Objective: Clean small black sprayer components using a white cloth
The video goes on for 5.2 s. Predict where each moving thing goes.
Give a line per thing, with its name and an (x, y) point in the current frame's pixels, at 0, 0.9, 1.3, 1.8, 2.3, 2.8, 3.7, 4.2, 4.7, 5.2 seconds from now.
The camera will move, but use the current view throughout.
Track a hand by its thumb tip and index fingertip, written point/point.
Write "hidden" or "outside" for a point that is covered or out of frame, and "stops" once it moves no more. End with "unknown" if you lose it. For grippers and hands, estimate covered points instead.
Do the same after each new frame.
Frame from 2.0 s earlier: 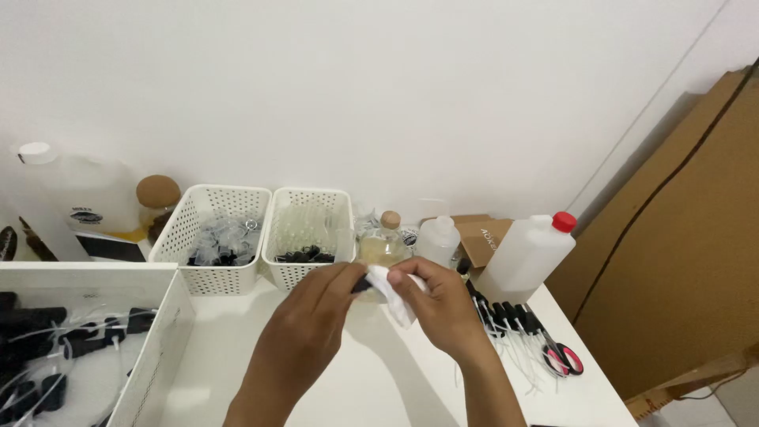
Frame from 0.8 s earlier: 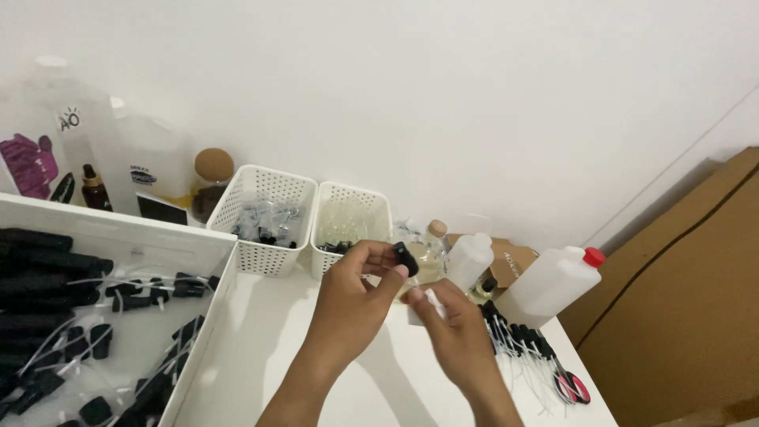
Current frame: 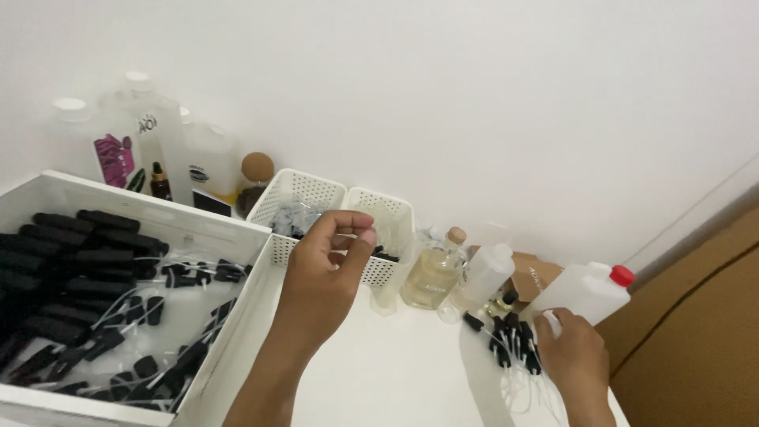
white cloth: (551, 321) (478, 254) (468, 256) (445, 258) (424, 274) (416, 263) (407, 261) (416, 280) (417, 269) (410, 267)
black sprayer pump with tube: hidden hidden (182, 267) (254, 221) (382, 273) (353, 260) (370, 262) (380, 269) (368, 268) (372, 270)
left hand: (368, 234)/(374, 227) (187, 342)/(184, 341) (183, 281)/(173, 267) (271, 228)/(275, 238) (425, 282)/(397, 265) (388, 260)/(372, 254) (401, 260)/(379, 261) (407, 271)/(390, 274) (401, 267)/(378, 270) (404, 268)/(381, 269)
right hand: (539, 315)/(547, 318) (478, 265)/(475, 239) (471, 262)/(466, 244) (460, 255)/(450, 236) (445, 265)/(436, 267) (461, 253)/(451, 253) (458, 256)/(457, 239) (426, 276)/(421, 265) (435, 260)/(443, 254) (416, 270)/(416, 254)

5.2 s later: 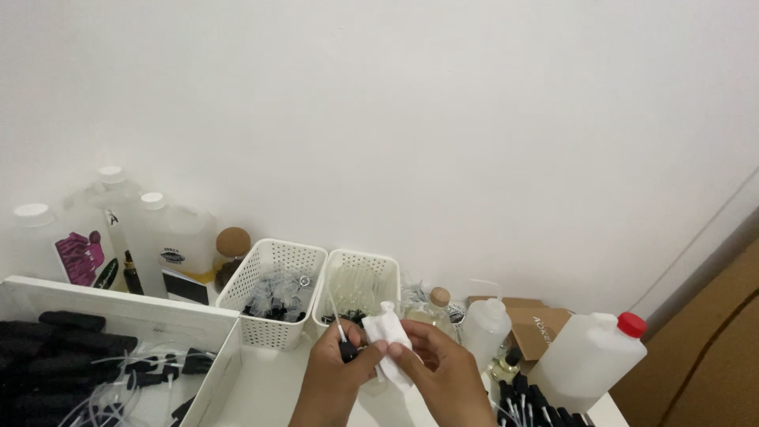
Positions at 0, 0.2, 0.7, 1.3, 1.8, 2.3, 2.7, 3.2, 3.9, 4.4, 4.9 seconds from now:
white cloth: (388, 342) (395, 350) (382, 362) (418, 300) (362, 321) (388, 360) (433, 356) (386, 354) (438, 329) (428, 328) (391, 348)
black sprayer pump with tube: (346, 349) (346, 348) (334, 344) (346, 341) (353, 350) (363, 357) (330, 323) (370, 333) (332, 308) (387, 344) (375, 369)
left hand: (383, 343)/(356, 347) (382, 345)/(355, 348) (377, 343)/(344, 342) (357, 344)/(356, 328) (366, 355)/(351, 336) (371, 364)/(360, 356) (335, 321)/(332, 316) (377, 347)/(377, 320) (328, 318)/(325, 290) (376, 348)/(387, 325) (377, 351)/(382, 351)
right hand: (393, 346)/(394, 325) (395, 356)/(390, 342) (381, 364)/(387, 364) (433, 329)/(440, 297) (391, 359)/(371, 330) (397, 357)/(397, 348) (447, 347)/(443, 343) (398, 350)/(391, 338) (456, 333)/(454, 322) (442, 331)/(443, 325) (396, 347)/(394, 345)

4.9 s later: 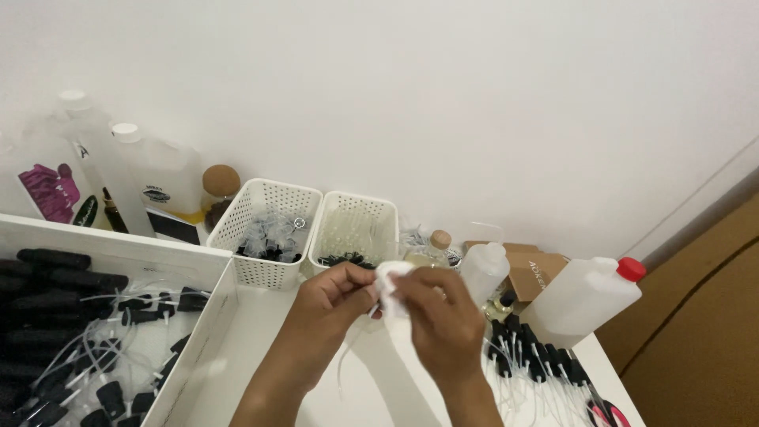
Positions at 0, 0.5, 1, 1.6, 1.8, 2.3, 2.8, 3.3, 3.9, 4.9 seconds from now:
white cloth: (393, 286) (380, 297) (387, 299) (413, 273) (411, 282) (415, 271) (399, 271) (398, 276) (386, 287) (391, 283)
black sprayer pump with tube: (376, 306) (365, 310) (368, 311) (394, 290) (392, 290) (393, 286) (382, 277) (383, 282) (372, 295) (372, 291)
left hand: (378, 289)/(383, 290) (371, 293)/(376, 289) (376, 289)/(384, 290) (387, 296)/(390, 282) (393, 303)/(380, 287) (385, 297)/(366, 290) (375, 282)/(361, 281) (379, 286)/(367, 283) (375, 286)/(363, 282) (387, 294)/(380, 278)
right hand: (397, 285)/(396, 284) (388, 298)/(382, 288) (398, 296)/(391, 292) (429, 271)/(423, 262) (423, 277)/(417, 267) (431, 268)/(425, 260) (411, 270)/(407, 257) (411, 274)/(409, 264) (395, 287)/(389, 274) (398, 278)/(397, 270)

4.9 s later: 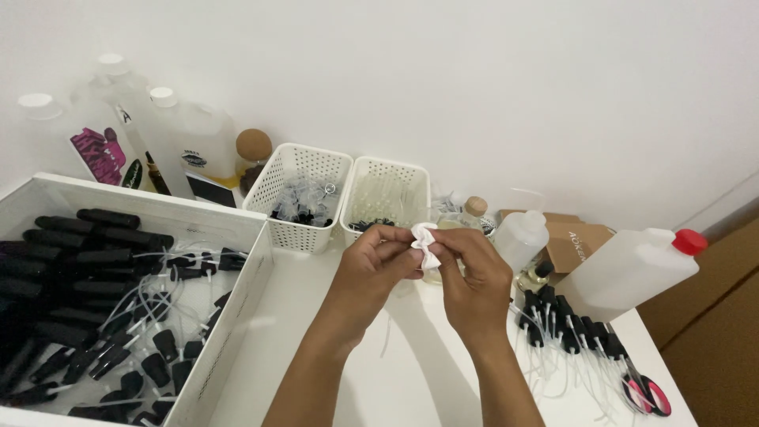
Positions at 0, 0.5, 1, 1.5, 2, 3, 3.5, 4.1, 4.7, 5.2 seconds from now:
white cloth: (425, 244) (421, 249) (423, 250) (430, 241) (422, 257) (442, 245) (447, 242) (459, 227) (428, 247) (444, 239)
black sprayer pump with tube: (405, 252) (405, 250) (406, 251) (412, 245) (415, 246) (422, 249) (429, 252) (432, 241) (410, 248) (422, 243)
left hand: (421, 255)/(413, 239) (399, 242)/(412, 237) (400, 247)/(408, 246) (403, 246)/(422, 242) (415, 245)/(423, 247) (413, 247)/(420, 254) (415, 250)/(425, 254) (417, 243)/(428, 243) (423, 261)/(402, 224) (402, 251)/(422, 215)
right hand: (433, 239)/(432, 231) (435, 244)/(435, 242) (437, 247)/(435, 238) (447, 240)/(446, 231) (435, 257)/(426, 243) (449, 244)/(442, 229) (460, 246)/(453, 229) (476, 228)/(474, 218) (435, 250)/(430, 233) (458, 238)/(454, 224)

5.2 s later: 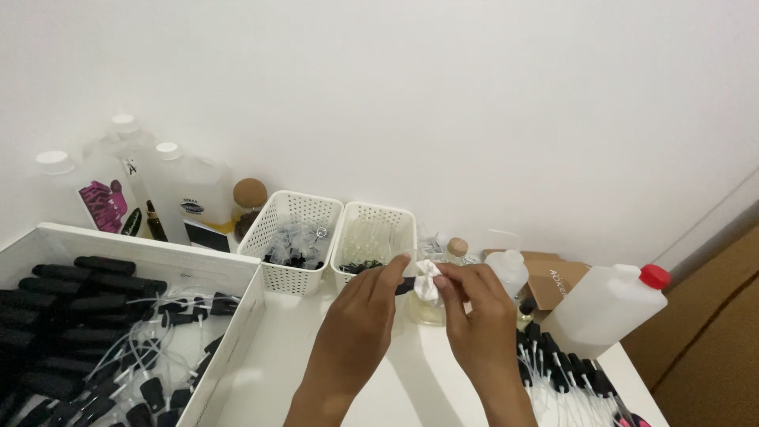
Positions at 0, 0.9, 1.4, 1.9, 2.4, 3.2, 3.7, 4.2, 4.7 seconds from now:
white cloth: (427, 281) (433, 265) (421, 292) (417, 293) (417, 288) (421, 288) (427, 279) (432, 282) (418, 283)
black sprayer pump with tube: (406, 286) (414, 274) (421, 274) (417, 273) (410, 279) (408, 296) (412, 293) (414, 276) (400, 277)
left hand: (388, 294)/(405, 259) (405, 285)/(408, 270) (412, 295)/(415, 278) (401, 289)/(409, 281) (402, 290)/(402, 278) (409, 305)/(409, 298) (414, 305)/(411, 289) (405, 286)/(410, 275) (407, 292)/(403, 275)
right hand: (440, 280)/(436, 267) (444, 272)/(446, 252) (430, 288)/(418, 276) (425, 289)/(415, 281) (424, 284)/(415, 271) (424, 288)/(416, 280) (427, 288)/(421, 270) (436, 275)/(442, 309) (420, 290)/(410, 286)

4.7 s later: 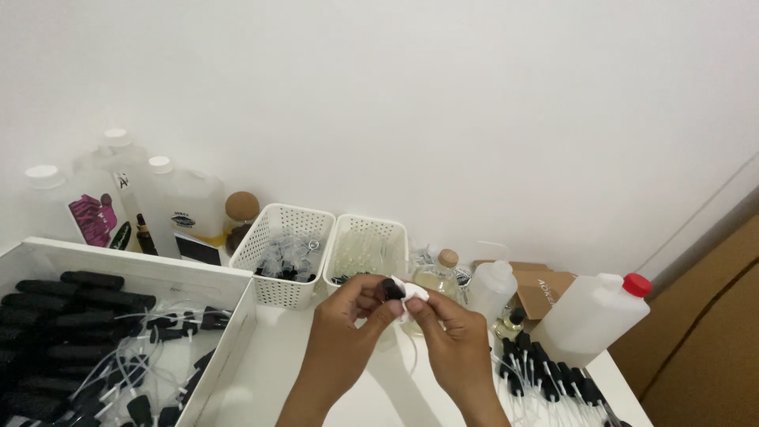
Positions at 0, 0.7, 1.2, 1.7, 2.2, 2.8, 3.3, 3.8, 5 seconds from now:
white cloth: (410, 297) (425, 307) (389, 315) (415, 307) (401, 313) (424, 306) (392, 318) (416, 327) (427, 311)
black sprayer pump with tube: (393, 291) (311, 259) (358, 274) (375, 293) (385, 284) (360, 275) (379, 280) (324, 262) (373, 280)
left hand: (400, 306)/(396, 289) (313, 265)/(308, 252) (362, 277)/(359, 278) (373, 299)/(386, 284) (385, 296)/(388, 273) (362, 287)/(358, 268) (384, 294)/(384, 276) (325, 268)/(328, 257) (375, 289)/(375, 271)
right hand: (413, 304)/(403, 300) (429, 297)/(437, 324) (392, 312)/(392, 312) (423, 302)/(409, 290) (401, 304)/(395, 318) (432, 298)/(415, 296) (393, 312)/(393, 331) (417, 320)/(432, 343) (429, 307)/(415, 299)

